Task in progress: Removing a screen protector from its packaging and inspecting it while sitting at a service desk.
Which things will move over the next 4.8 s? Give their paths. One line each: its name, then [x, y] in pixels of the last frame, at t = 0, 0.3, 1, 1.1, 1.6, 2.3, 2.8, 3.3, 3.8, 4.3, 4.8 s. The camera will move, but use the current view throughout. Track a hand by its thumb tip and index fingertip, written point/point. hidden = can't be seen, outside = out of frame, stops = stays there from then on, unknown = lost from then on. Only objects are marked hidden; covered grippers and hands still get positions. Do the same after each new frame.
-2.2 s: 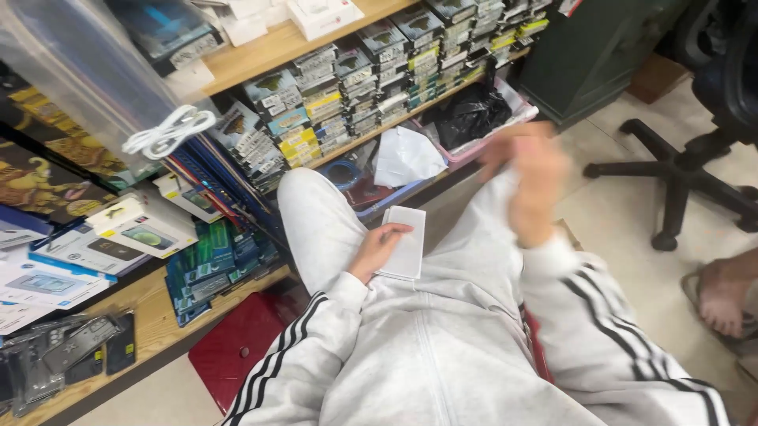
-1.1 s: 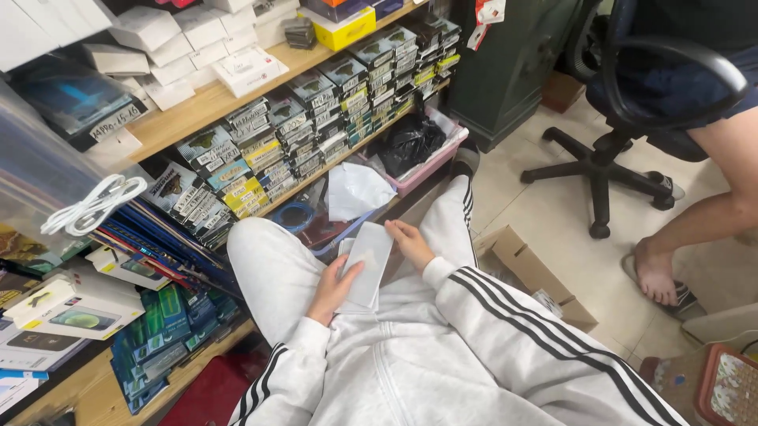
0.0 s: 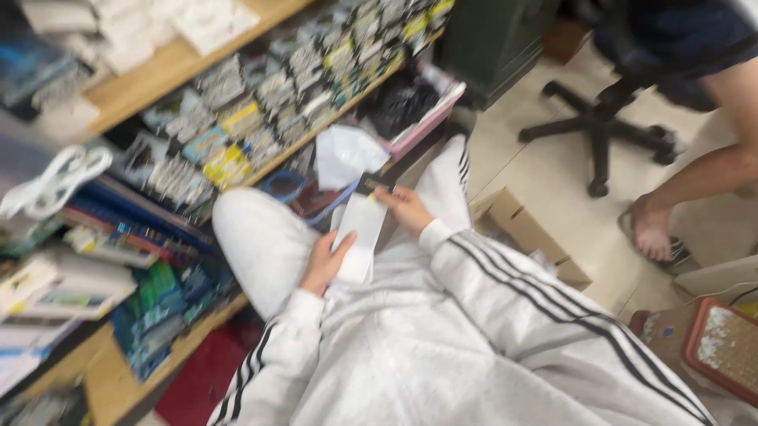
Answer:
black screen protector with gold logo: [371, 192] [407, 171] [364, 201] [361, 198] [365, 204] [359, 200] [349, 198] [352, 201] [348, 198] [364, 203] [365, 210]
white translucent protector sleeve: [359, 238] [356, 236] [351, 248] [348, 247] [352, 250] [348, 245] [345, 245] [348, 246] [343, 245] [350, 250] [352, 253]
stack of white protector sleeves: [351, 248] [349, 249] [352, 261] [350, 260] [353, 263] [350, 257] [347, 257] [349, 258] [346, 257] [350, 262] [353, 266]
left hand: [362, 232]/[356, 232] [356, 231]/[353, 235] [350, 227]/[352, 237] [347, 225]/[350, 237] [351, 227]/[354, 236] [346, 223]/[349, 238] [338, 223]/[345, 231] [339, 224]/[345, 236] [336, 222]/[342, 231] [344, 229]/[349, 234] [351, 228]/[354, 237]
right hand: [370, 185]/[375, 199] [420, 158]/[419, 173] [366, 196]/[357, 179] [355, 217]/[341, 204] [377, 183]/[372, 166] [367, 194]/[361, 180] [355, 216]/[344, 225] [362, 208]/[353, 197] [362, 208]/[348, 211] [354, 236]/[340, 218] [362, 203]/[361, 180]

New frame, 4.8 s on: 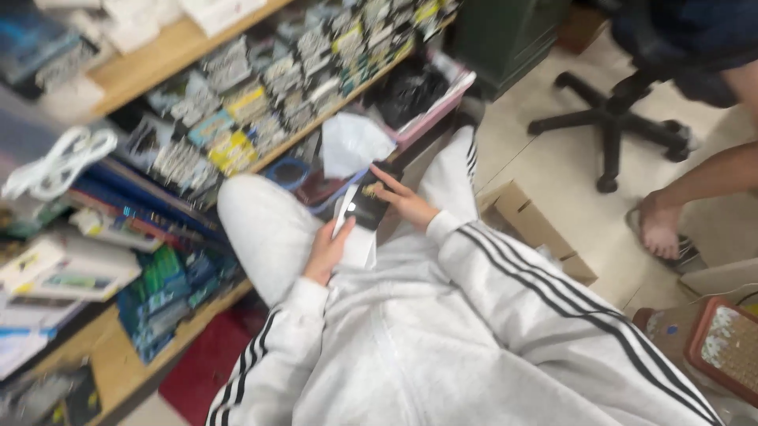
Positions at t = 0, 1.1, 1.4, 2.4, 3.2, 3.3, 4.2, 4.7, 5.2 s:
black screen protector with gold logo: [371, 198] [365, 190] [354, 183] [367, 190] [370, 191] [370, 190] [359, 185] stops
left hand: [356, 215]/[359, 224] [351, 212]/[354, 227] [340, 211]/[346, 219] [351, 216]/[355, 228] [353, 216]/[357, 228] [354, 215]/[357, 227] [346, 211]/[350, 220] stops
right hand: [369, 190]/[368, 167] [376, 183]/[374, 161] [361, 208]/[348, 191] [362, 229]/[345, 199] [360, 231]/[342, 209] [360, 223]/[343, 210] [362, 225]/[350, 228] [372, 193]/[366, 167] [373, 191]/[365, 176]

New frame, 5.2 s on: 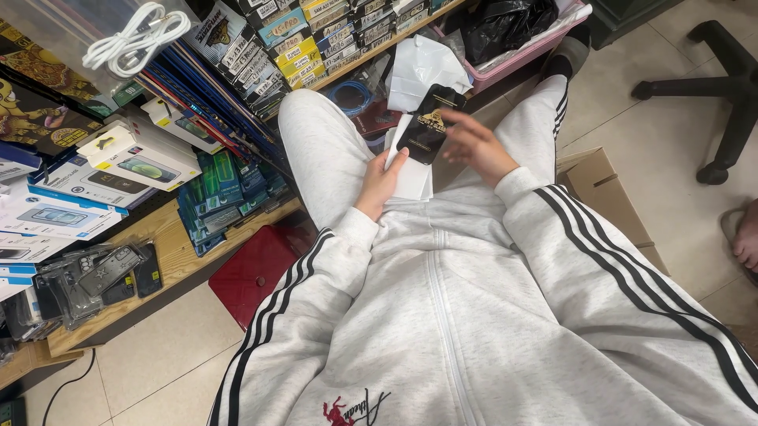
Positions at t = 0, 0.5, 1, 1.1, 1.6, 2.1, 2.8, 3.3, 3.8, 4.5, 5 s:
black screen protector with gold logo: [431, 123] [436, 124] [441, 133] [442, 126] [445, 130] [442, 135] [467, 107] [457, 110] [440, 133] [433, 133] hidden
stack of white protector sleeves: [409, 187] [411, 190] [415, 192] [413, 191] [415, 193] [404, 170] [404, 158] [405, 156] [402, 157] [399, 153] [400, 160]
right hand: [447, 130]/[441, 112] [426, 161]/[412, 133] [442, 139]/[439, 114] [428, 162]/[413, 138] [454, 118]/[462, 114] [444, 129]/[441, 129] [483, 108]/[488, 113] [474, 109]/[487, 112] [448, 126]/[448, 114] [447, 136]/[447, 110] [431, 152]/[427, 146]

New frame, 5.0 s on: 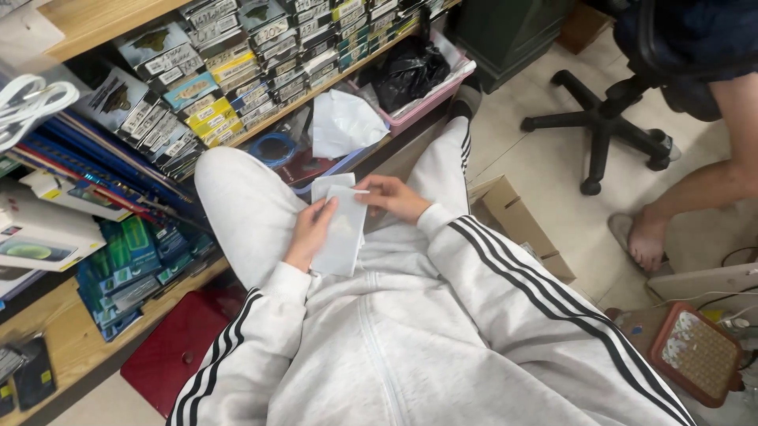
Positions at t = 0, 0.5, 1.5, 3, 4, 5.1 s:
white translucent protector sleeve: [340, 231] [350, 213] [354, 208] [358, 204] [513, 270] [502, 268]
stack of white protector sleeves: [328, 207] [334, 212] [338, 218] [340, 230] stops
left hand: [339, 196]/[340, 197] [353, 201]/[352, 201] [352, 202]/[354, 203] [349, 197]/[346, 202] [349, 210]/[359, 211] [340, 213]/[354, 215]
right hand: [355, 197]/[351, 192] [363, 184]/[361, 177] [365, 180]/[365, 185] [369, 172]/[366, 176] [530, 270]/[538, 270] [523, 240]/[527, 236]

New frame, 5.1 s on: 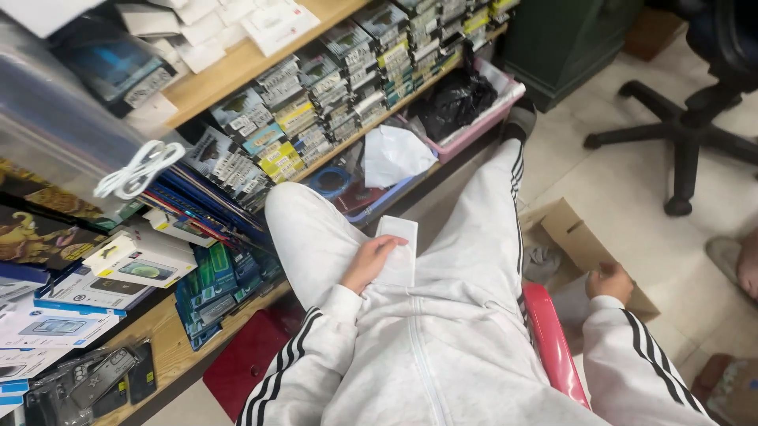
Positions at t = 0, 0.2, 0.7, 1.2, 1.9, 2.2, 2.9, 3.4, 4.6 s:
left hand: [392, 242]/[406, 244] [390, 243]/[405, 239] [390, 247]/[408, 238] [387, 246]/[405, 233] [387, 236]/[383, 213] [388, 232]/[390, 217] [396, 239]/[386, 211] [397, 238]/[389, 220] [405, 238]/[400, 231]
right hand: [595, 270]/[600, 266] [556, 203]/[551, 197] [410, 207]/[412, 207] [406, 219]/[409, 212] [410, 210]/[413, 204] [412, 203]/[413, 196] [440, 185]/[437, 183] [415, 210]/[413, 206] [411, 204]/[410, 212]

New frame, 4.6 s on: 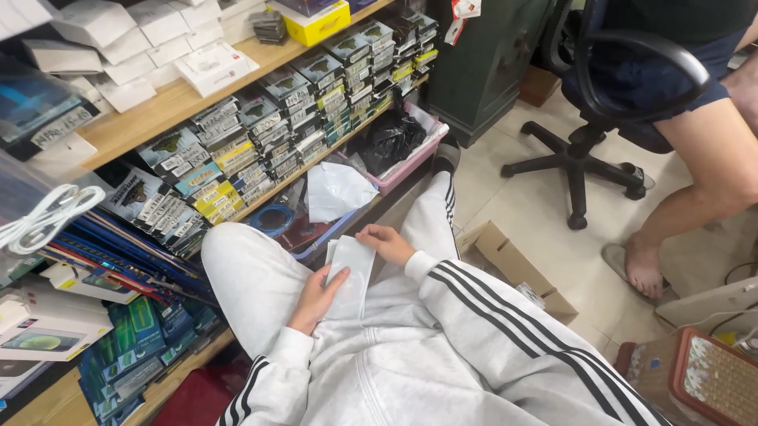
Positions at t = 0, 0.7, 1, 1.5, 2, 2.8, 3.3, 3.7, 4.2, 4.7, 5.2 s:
black HD Glass screen protector with red graphic: hidden [358, 225] [382, 211] [361, 235] [351, 235] [348, 233] [337, 229] [338, 230] [352, 235] stops
left hand: [355, 267]/[349, 261] [351, 263]/[347, 261] [350, 264]/[343, 262] [344, 258]/[349, 265] [339, 256]/[345, 265] [335, 257]/[340, 267] [328, 253]/[335, 263] [329, 253]/[334, 263] [340, 255]/[346, 261] stops
right hand: [358, 234]/[357, 242] [359, 223]/[360, 230] [399, 196]/[395, 205] [366, 213]/[366, 218] [355, 229]/[345, 212] [344, 263]/[329, 249] [343, 254]/[330, 238] [353, 237]/[345, 225] [345, 265]/[331, 248] [350, 250]/[342, 222] [361, 222]/[362, 198]

